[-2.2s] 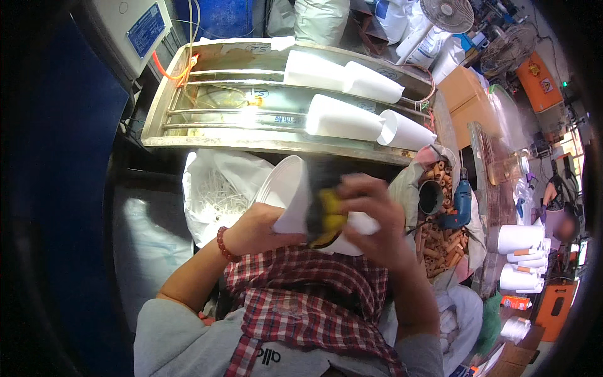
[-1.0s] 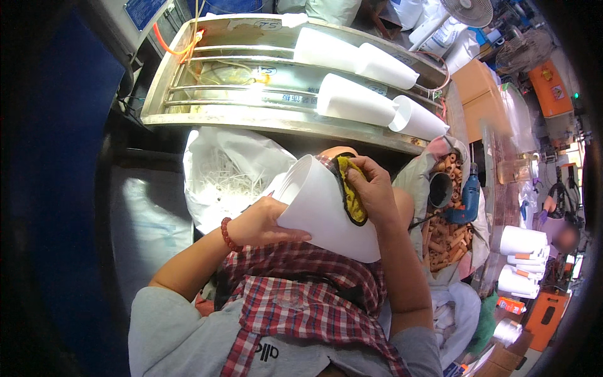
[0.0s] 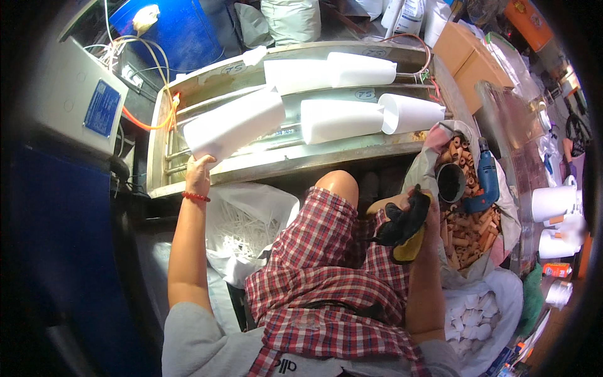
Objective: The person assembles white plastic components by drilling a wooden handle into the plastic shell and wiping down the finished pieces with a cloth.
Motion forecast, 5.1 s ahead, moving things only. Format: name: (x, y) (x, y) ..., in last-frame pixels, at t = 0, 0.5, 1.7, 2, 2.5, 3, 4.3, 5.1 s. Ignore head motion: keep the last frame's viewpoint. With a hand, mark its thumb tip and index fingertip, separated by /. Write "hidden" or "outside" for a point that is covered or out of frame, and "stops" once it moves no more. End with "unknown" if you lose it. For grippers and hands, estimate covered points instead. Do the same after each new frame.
white plastic shell: (236, 123) (239, 135) (246, 135) stops
yellow and black cloth: (405, 229) (386, 216) (320, 181) (296, 148) (310, 137) (320, 141) (311, 144) (312, 144)
left hand: (213, 160)/(211, 150) (211, 163)/(214, 159) (316, 180)/(315, 167) (292, 135)/(293, 135) (314, 131)/(312, 133) (320, 137)/(318, 137) (312, 138)/(315, 133) (314, 132)/(314, 132)
right hand: (428, 202)/(417, 192) (400, 192)/(390, 188) (327, 186)/(321, 175) (345, 176)/(337, 167) (344, 143)/(343, 134) (326, 116)/(327, 104) (325, 111)/(326, 103) (321, 111)/(323, 101)

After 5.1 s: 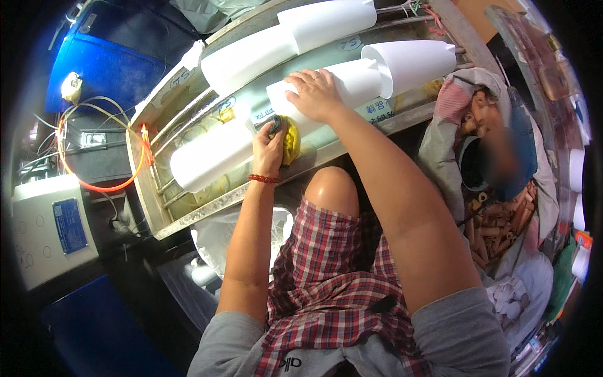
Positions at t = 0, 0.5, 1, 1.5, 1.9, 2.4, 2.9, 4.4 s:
yellow and black cloth: (287, 139) (288, 132) (238, 192) (273, 231) (477, 177) hidden hidden hidden
white plastic shell: (202, 274) (202, 274) (202, 274) (202, 274) (202, 274) (194, 264) (187, 255) (269, 266)
left hand: (285, 125)/(287, 122) (284, 119)/(287, 118) (224, 170)/(238, 165) (272, 242)/(275, 225) (202, 274)/(195, 270) (244, 248)/(242, 246) (197, 261)/(192, 264) (216, 264)/(235, 256)
right hand: (287, 94)/(288, 78) (289, 94)/(289, 78) (235, 208)/(230, 168) (270, 213)/(271, 212) (494, 187)/(476, 151) (532, 222)/(532, 212) (489, 217)/(488, 202) (270, 329)/(248, 332)

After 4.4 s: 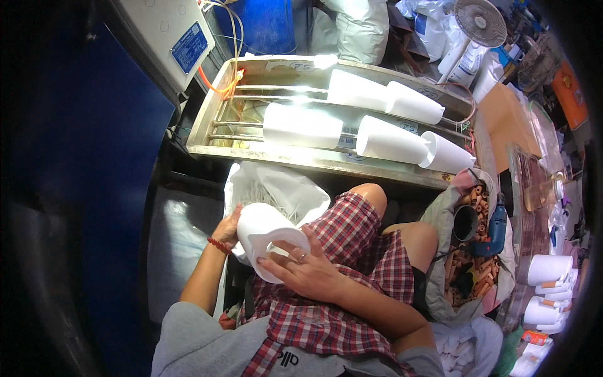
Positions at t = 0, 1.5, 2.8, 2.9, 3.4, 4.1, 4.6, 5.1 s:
yellow and black cloth: hidden hidden (476, 293) (482, 284) (310, 112) (297, 121) (356, 109) (373, 147)
white plastic shell: (270, 240) (244, 123) stops
white plastic shell: (358, 91) (360, 91) hidden hidden (291, 84) stops
white plastic shell: (415, 103) (415, 103) (321, 72) (315, 71) (356, 120) (315, 112) (307, 128) (337, 139)
left hand: (238, 203)/(252, 211) (351, 99)/(343, 80) (347, 66)/(341, 50) (333, 55)/(323, 39) (315, 123)/(301, 113) (265, 135)/(263, 125) (267, 146)/(268, 137) (284, 154)/(305, 147)
right hand: (280, 271)/(263, 260) (462, 294)/(469, 291) (483, 310)/(485, 298) (491, 301)/(495, 287) (310, 115)/(324, 87) (298, 136)/(297, 109) (353, 118)/(370, 94) (358, 159)/(392, 138)

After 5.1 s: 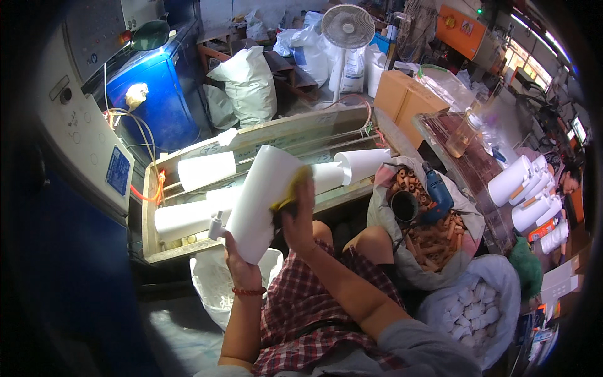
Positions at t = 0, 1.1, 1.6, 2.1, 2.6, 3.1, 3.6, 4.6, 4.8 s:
yellow and black cloth: (290, 196) (438, 265) stops
white plastic shell: (261, 203) (303, 286) (313, 288) (330, 285) (342, 291) (355, 289) (359, 290) (342, 291) (338, 289)
wooden handle: hidden hidden hidden (358, 242) (328, 263) (326, 266) (321, 266) (334, 258) (331, 256)
left hand: (226, 235)/(239, 221) (273, 271)/(272, 267) (281, 274)/(271, 257) (294, 271)/(291, 257) (299, 273)/(295, 260) (303, 277)/(298, 261) (307, 278)/(294, 261) (308, 269)/(298, 254) (305, 268)/(295, 252)
right hand: (283, 211)/(301, 182) (440, 257)/(440, 243) (447, 220)/(448, 217) (377, 255)/(376, 243) (337, 269)/(330, 256) (325, 276)/(328, 270) (310, 275)/(316, 274) (357, 286)/(352, 254) (347, 285)/(344, 255)

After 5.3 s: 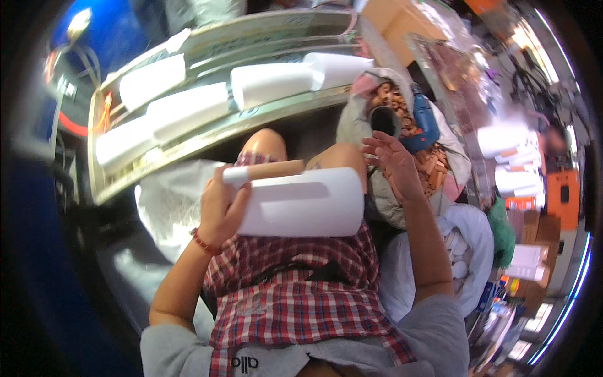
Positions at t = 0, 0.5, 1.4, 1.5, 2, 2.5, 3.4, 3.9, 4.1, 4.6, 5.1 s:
white plastic shell: (297, 203) (249, 200) (240, 187) (240, 187) (240, 187) (240, 187) (240, 187) (240, 187) (240, 187) (234, 187) (225, 217)
wooden handle: (276, 170) (273, 157) (264, 162) (263, 162) (263, 162) (263, 162) (263, 162) (263, 162) (263, 162) (247, 171) (211, 173)
blue electric drill: (425, 120) (425, 120) (447, 136) (450, 142) (364, 170) (347, 171) (350, 173) (354, 174) (353, 173) (355, 175) (346, 186)
left hand: (244, 187)/(234, 170) (265, 146)/(265, 130) (377, 125)/(379, 123) (376, 119)/(378, 116) (253, 120)/(255, 119) (243, 126)/(243, 123) (238, 127)/(236, 126) (241, 130)/(240, 127) (242, 131)/(241, 128) (239, 164)/(233, 166) (211, 176)/(210, 173)
right hand: (378, 150)/(372, 134) (419, 137)/(414, 137) (441, 148)/(431, 146) (444, 159)/(434, 158) (374, 189)/(361, 186) (356, 190)/(344, 191) (359, 191)/(346, 190) (362, 191)/(348, 191) (361, 190)/(349, 189) (362, 190)/(348, 191) (374, 207)/(362, 195)

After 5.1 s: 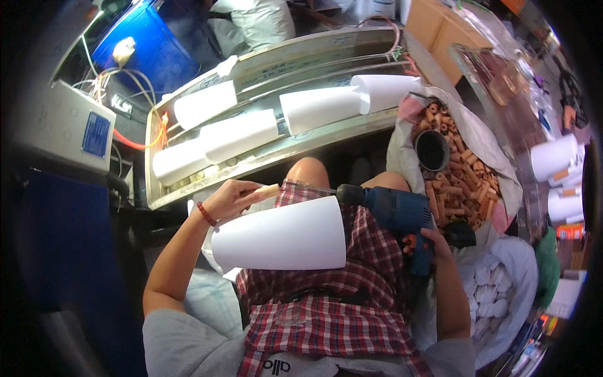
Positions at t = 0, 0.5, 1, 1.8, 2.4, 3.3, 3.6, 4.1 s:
white plastic shell: (280, 236) (282, 250) (277, 254) (282, 266) (273, 260) (282, 245) (269, 210) (289, 200)
wooden handle: (262, 193) (274, 185) (276, 182) (311, 180) (299, 193) (320, 241) (313, 214) (292, 199)
blue electric drill: (396, 209) (403, 206) (403, 208) (401, 210) (400, 212) (475, 130) (470, 134) (470, 134)
left hand: (263, 195)/(263, 193) (276, 192)/(273, 186) (277, 192)/(275, 184) (300, 196)/(303, 182) (287, 212)/(287, 193) (303, 259)/(304, 242) (307, 220)/(301, 198) (264, 215)/(253, 199)
right hand: (423, 231)/(413, 219) (431, 223)/(422, 208) (432, 225)/(422, 208) (429, 229)/(416, 209) (425, 237)/(416, 219) (472, 141)/(467, 142) (498, 234)/(504, 227) (497, 253)/(500, 258)

